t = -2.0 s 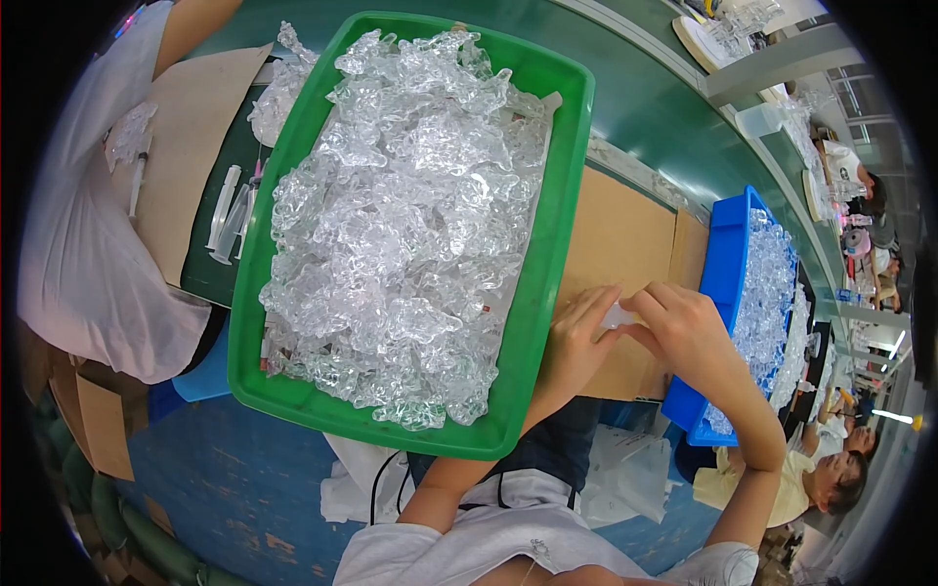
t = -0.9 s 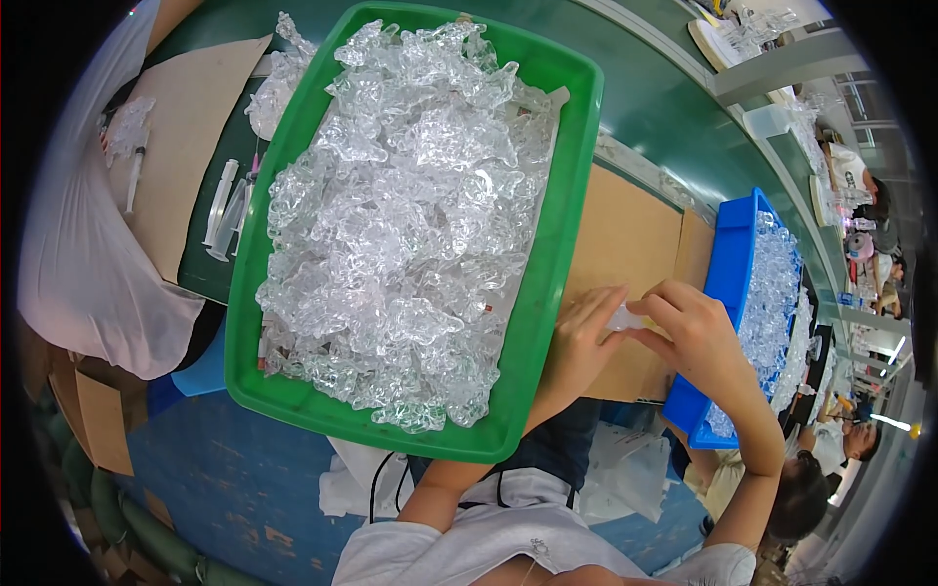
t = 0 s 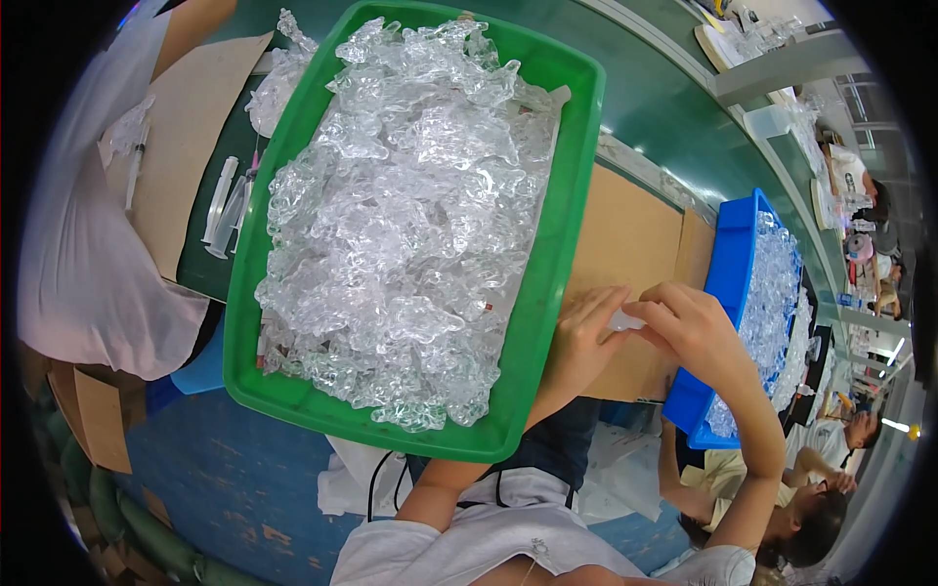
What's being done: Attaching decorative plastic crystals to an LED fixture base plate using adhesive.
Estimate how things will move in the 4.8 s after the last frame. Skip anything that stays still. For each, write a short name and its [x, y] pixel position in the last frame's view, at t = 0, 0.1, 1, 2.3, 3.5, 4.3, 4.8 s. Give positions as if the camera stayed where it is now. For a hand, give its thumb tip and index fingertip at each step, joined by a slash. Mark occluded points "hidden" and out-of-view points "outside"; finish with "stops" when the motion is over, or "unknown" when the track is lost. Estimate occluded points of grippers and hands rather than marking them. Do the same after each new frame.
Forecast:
small glue bottle with yellow needle tip: [624, 321] [623, 319] [609, 297] [746, 330] [733, 401] [709, 390] [699, 368]
left hand: [623, 331]/[625, 288] [622, 329]/[624, 288] [617, 304]/[616, 283] [747, 347]/[754, 317] [721, 437]/[733, 401] [709, 412]/[716, 384] [712, 405]/[704, 385]
right hand: [638, 337]/[638, 306] [637, 335]/[637, 307] [618, 320]/[625, 297] [754, 355]/[750, 323] [767, 414]/[753, 370] [718, 387]/[737, 395] [727, 400]/[738, 371]

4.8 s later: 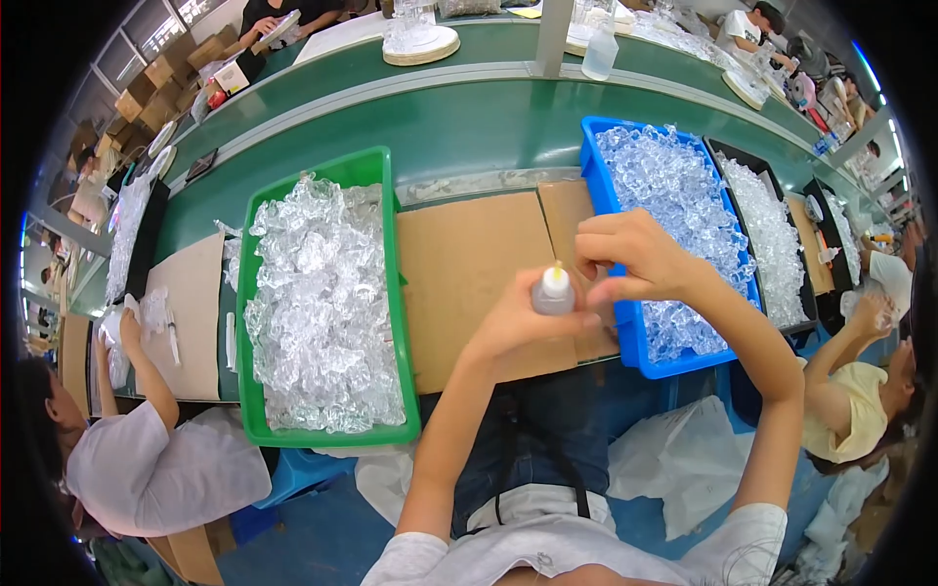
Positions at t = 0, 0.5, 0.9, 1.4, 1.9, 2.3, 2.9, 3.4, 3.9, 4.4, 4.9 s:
small glue bottle with yellow needle tip: [553, 294] [505, 264] [506, 267] [500, 271] [495, 275] [494, 278] [495, 286] [509, 284] [510, 271] [504, 253] [509, 249]
left hand: [595, 318]/[578, 306] [535, 263]/[519, 258] [534, 265]/[519, 261] [524, 268]/[511, 262] [517, 270]/[505, 265] [518, 271]/[505, 256] [522, 279]/[507, 264] [537, 284]/[522, 271] [545, 278]/[531, 258] [538, 258]/[522, 237] [539, 245]/[525, 229]
right hand: [581, 301]/[602, 272] [533, 212]/[553, 208] [534, 214]/[553, 209] [520, 213]/[537, 201] [500, 231]/[527, 214] [497, 248]/[526, 229] [506, 268]/[523, 250] [537, 276]/[524, 244] [515, 279]/[507, 259] [502, 257]/[496, 241] [507, 255]/[505, 232]

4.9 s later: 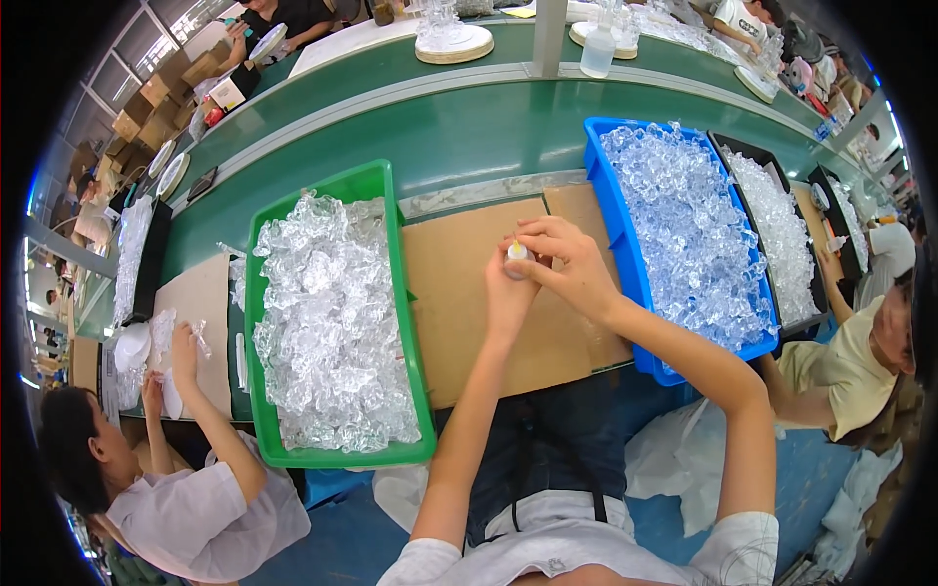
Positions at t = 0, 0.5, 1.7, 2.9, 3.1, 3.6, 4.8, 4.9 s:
small glue bottle with yellow needle tip: [516, 261] [520, 273] [585, 225] [592, 215] stops
left hand: [546, 254]/[531, 238] [556, 283]/[542, 259] [534, 291]/[508, 261] [574, 299]/[587, 282] [578, 316]/[593, 313] [600, 331]/[611, 327] [499, 475]/[496, 458] [466, 474]/[457, 459]
right hand: [514, 268]/[511, 244] [516, 280]/[507, 262] [581, 228]/[576, 213] [587, 376]/[535, 264] [590, 395]/[544, 298] [599, 410]/[566, 330] [703, 261]/[697, 232] [706, 272]/[698, 243]

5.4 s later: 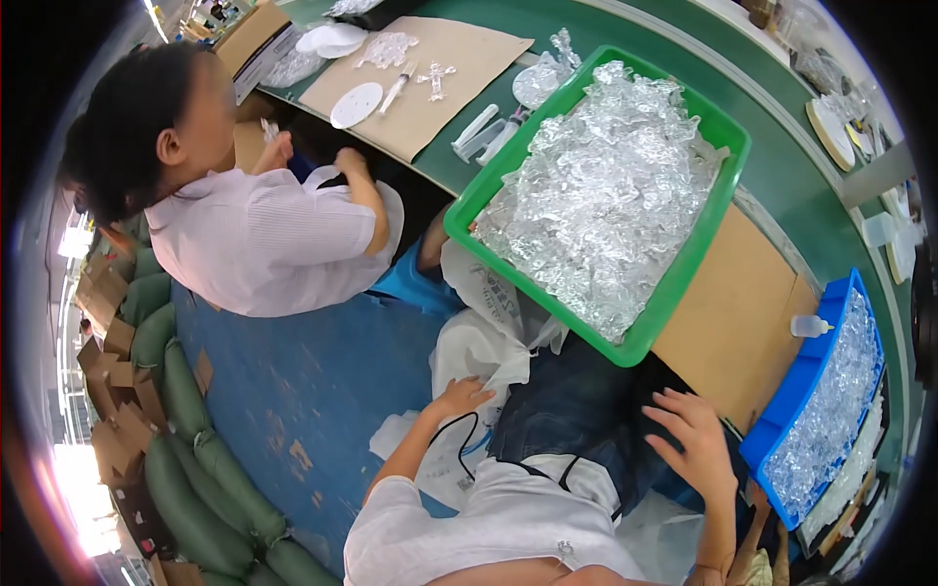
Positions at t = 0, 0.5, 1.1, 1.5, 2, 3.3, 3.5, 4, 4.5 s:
white woven sack: [660, 538] [660, 538] [660, 538] [660, 538] [660, 538] [669, 480] [670, 464] [645, 448] [652, 477]
left hand: [493, 395]/[486, 391] [497, 387]/[484, 383] [589, 416]/[591, 411] [661, 494]/[668, 491] [651, 517]/[638, 486] [585, 506]/[584, 501] [589, 502]/[587, 498] [651, 499]/[642, 487] [634, 464]/[631, 462]
right hand: [655, 440]/[654, 411] [631, 433]/[636, 408] [562, 526]/[581, 536] [638, 542]/[657, 541] [630, 545]/[634, 545] [602, 486]/[609, 483] [627, 480]/[636, 479] [637, 477]/[648, 483] [640, 464]/[648, 469]

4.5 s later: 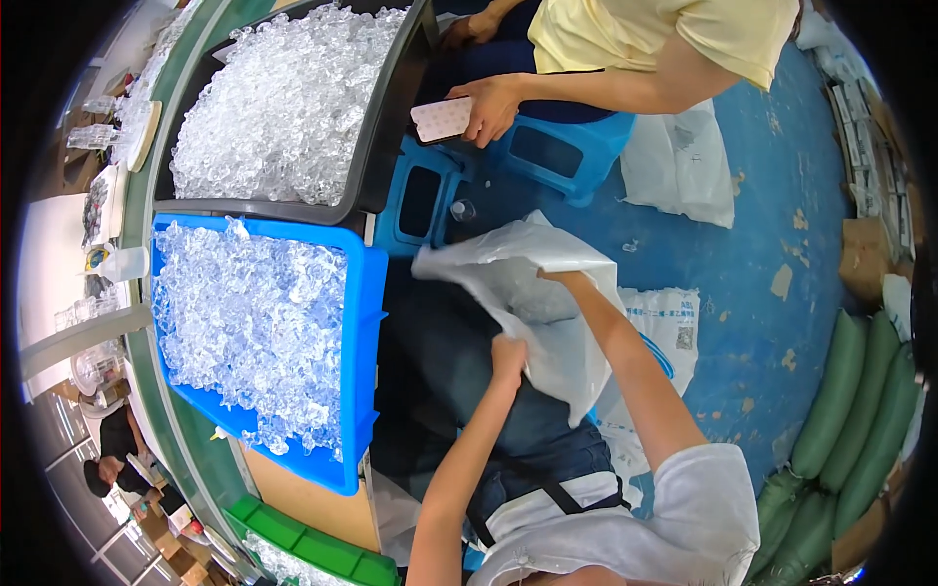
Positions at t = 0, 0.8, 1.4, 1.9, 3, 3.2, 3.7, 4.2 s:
white woven sack: [539, 300] [623, 314] [624, 319] [635, 316] [628, 337] [629, 338] [628, 337] [601, 334]
clear plastic bag of crystal pieces: hidden hidden hidden hidden [606, 338] [607, 337] [612, 338] [639, 333]
left hand: [532, 341]/[534, 339] [522, 425]/[521, 430] [519, 422]/[519, 428] [535, 371]/[536, 361] [501, 362]/[507, 340] [501, 364]/[508, 341] [503, 364]/[509, 342] [505, 356]/[505, 333]
right hand: [547, 274]/[551, 251] [514, 303]/[513, 297] [596, 325]/[593, 320] [616, 323]/[617, 321] [659, 369]/[671, 373] [659, 367]/[671, 369] [664, 363]/[676, 368] [705, 367]/[717, 380]

